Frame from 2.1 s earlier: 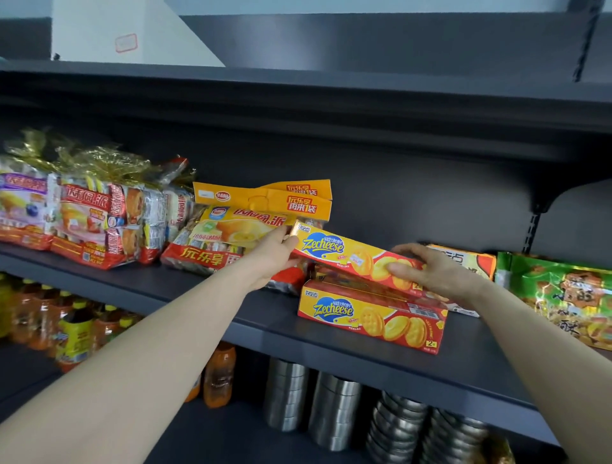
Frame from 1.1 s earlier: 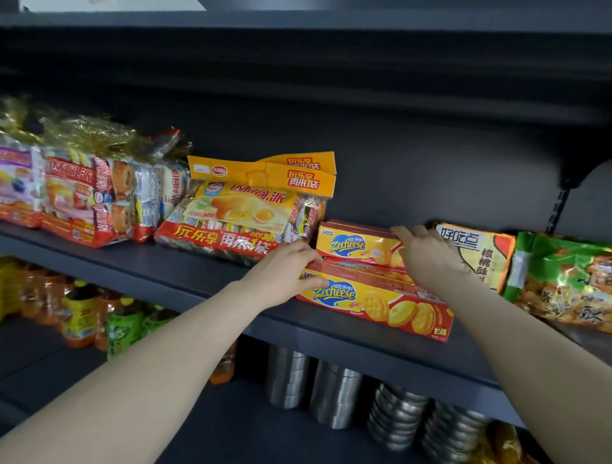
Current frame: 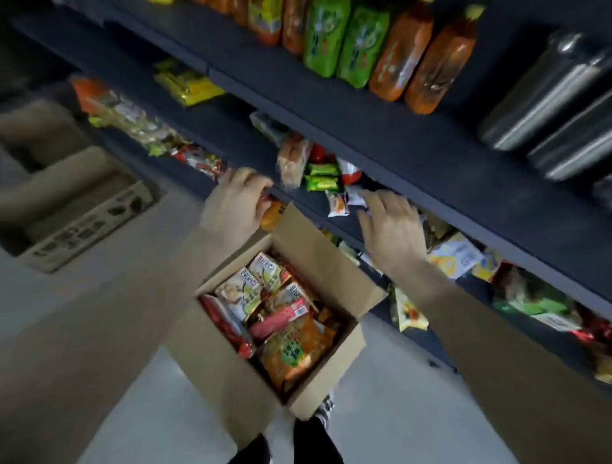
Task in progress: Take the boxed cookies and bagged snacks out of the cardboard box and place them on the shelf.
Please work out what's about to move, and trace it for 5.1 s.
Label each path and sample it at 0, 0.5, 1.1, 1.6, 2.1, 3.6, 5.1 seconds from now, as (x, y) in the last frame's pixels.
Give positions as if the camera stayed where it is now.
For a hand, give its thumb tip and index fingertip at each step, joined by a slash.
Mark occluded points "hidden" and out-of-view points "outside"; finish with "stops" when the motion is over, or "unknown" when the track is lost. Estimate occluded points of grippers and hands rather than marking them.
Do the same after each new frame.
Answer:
yellow and red Zecheese cookie box: (279, 319) (279, 319) (275, 319) (284, 309) (290, 284) (323, 272) outside
walnut cookie packet: (240, 293) (240, 293) (240, 293) (240, 293) (243, 288) (269, 287) outside
left hand: (262, 204)/(265, 185) (240, 332)/(239, 317) (245, 337)/(241, 324) (247, 328)/(243, 316) (251, 296)/(239, 274) (258, 279)/(241, 274) outside
right hand: (365, 212)/(367, 196) (308, 310)/(306, 296) (289, 312)/(290, 298) (301, 313)/(308, 300) (297, 302)/(310, 288) (334, 279)/(342, 258) outside

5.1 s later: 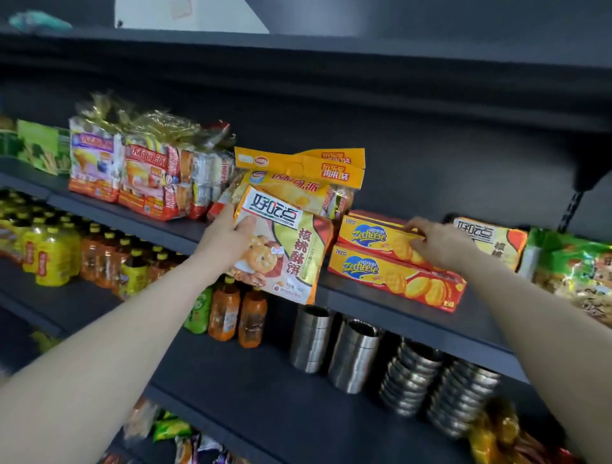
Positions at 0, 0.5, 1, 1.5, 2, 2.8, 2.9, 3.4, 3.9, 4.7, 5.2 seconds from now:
yellow and red Zecheese cookie box: (384, 239) (409, 228) (412, 246) (412, 243) (417, 245) (390, 257) stops
walnut cookie packet: (280, 245) (354, 251) (576, 267) (497, 268) (484, 261) (487, 269) stops
left hand: (250, 213)/(247, 205) (325, 211)/(328, 201) (434, 249)/(432, 215) (453, 253)/(431, 232) (448, 253)/(432, 231) (293, 284)/(285, 259) (239, 314)/(233, 287) outside outside outside unknown
right hand: (409, 241)/(403, 230) (390, 223)/(393, 223) outside (535, 246)/(534, 239) (525, 247)/(517, 232) (375, 268)/(382, 251) (326, 302)/(332, 283) outside outside outside outside

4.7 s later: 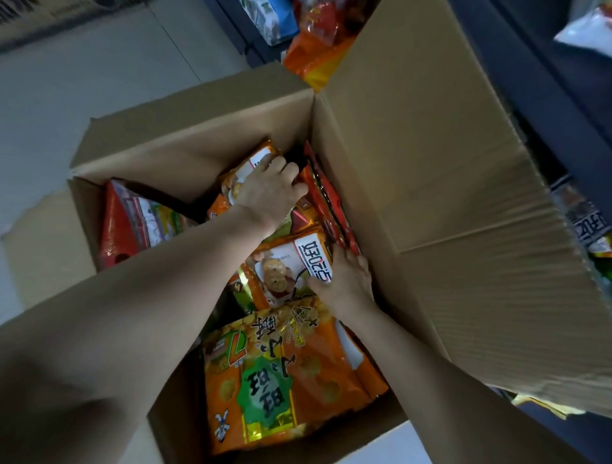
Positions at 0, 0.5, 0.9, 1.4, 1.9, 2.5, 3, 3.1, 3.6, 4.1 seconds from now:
walnut cookie packet: (290, 268) (319, 260) hidden hidden hidden hidden hidden hidden hidden hidden
right hand: (306, 275)/(330, 247) (347, 282)/(366, 252) outside unknown

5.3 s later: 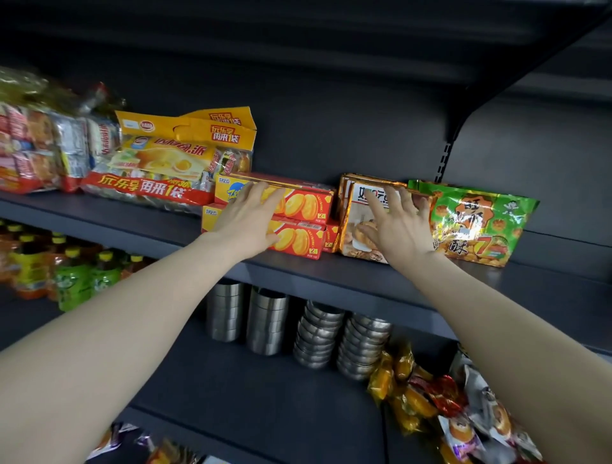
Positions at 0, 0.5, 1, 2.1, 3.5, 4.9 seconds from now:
orange Want Want snack bag: outside outside outside outside outside (342, 451)
left hand: (278, 236)/(280, 184) (99, 304)/(101, 265) outside outside outside (228, 382)/(234, 353)
right hand: (362, 225)/(371, 192) (188, 294)/(206, 262) outside outside outside (449, 428)/(452, 405)

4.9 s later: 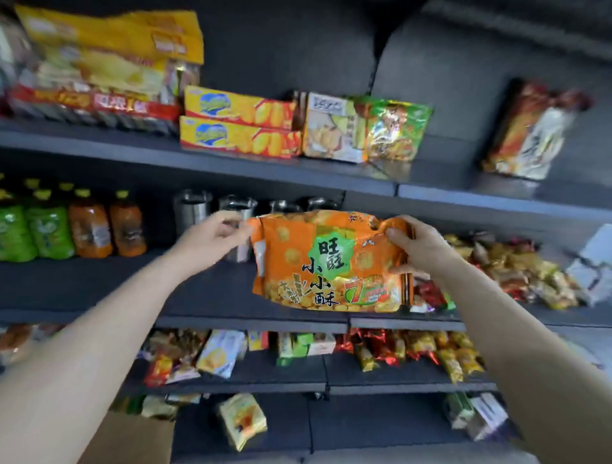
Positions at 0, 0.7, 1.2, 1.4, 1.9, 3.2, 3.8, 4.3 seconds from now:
orange Want Want snack bag: (330, 262) (464, 140) (407, 136) (412, 128) (418, 129) (473, 139) (497, 137) (496, 141)
left hand: (258, 228)/(249, 220) (371, 136)/(363, 108) (345, 151)/(345, 113) (347, 151)/(345, 114) (368, 137)/(356, 110) (406, 159)/(411, 119) (421, 140)/(420, 107) (336, 169)/(326, 129)
right hand: (387, 230)/(387, 224) (531, 109)/(533, 107) (440, 113)/(456, 116) (399, 127)/(420, 96) (437, 104)/(436, 104) (463, 127)/(475, 119) (460, 123)/(466, 110) (376, 149)/(375, 132)

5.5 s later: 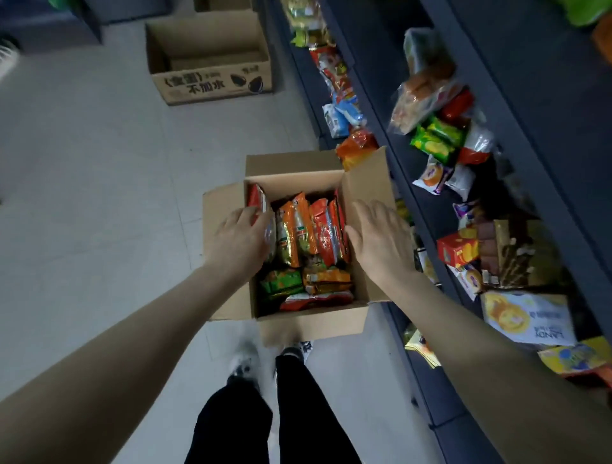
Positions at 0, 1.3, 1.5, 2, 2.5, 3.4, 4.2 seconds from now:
orange Want Want snack bags: (327, 278) (318, 266) (326, 259) (314, 245) (339, 233) hidden hidden
left hand: (272, 244)/(268, 209) (298, 283)/(301, 254) (309, 268)/(312, 232) (294, 217)/(293, 222) (307, 238)/(331, 180) unknown
right hand: (350, 225)/(360, 203) (331, 264)/(330, 263) (336, 246)/(335, 244) (325, 229)/(331, 233) (375, 210)/(368, 219) unknown

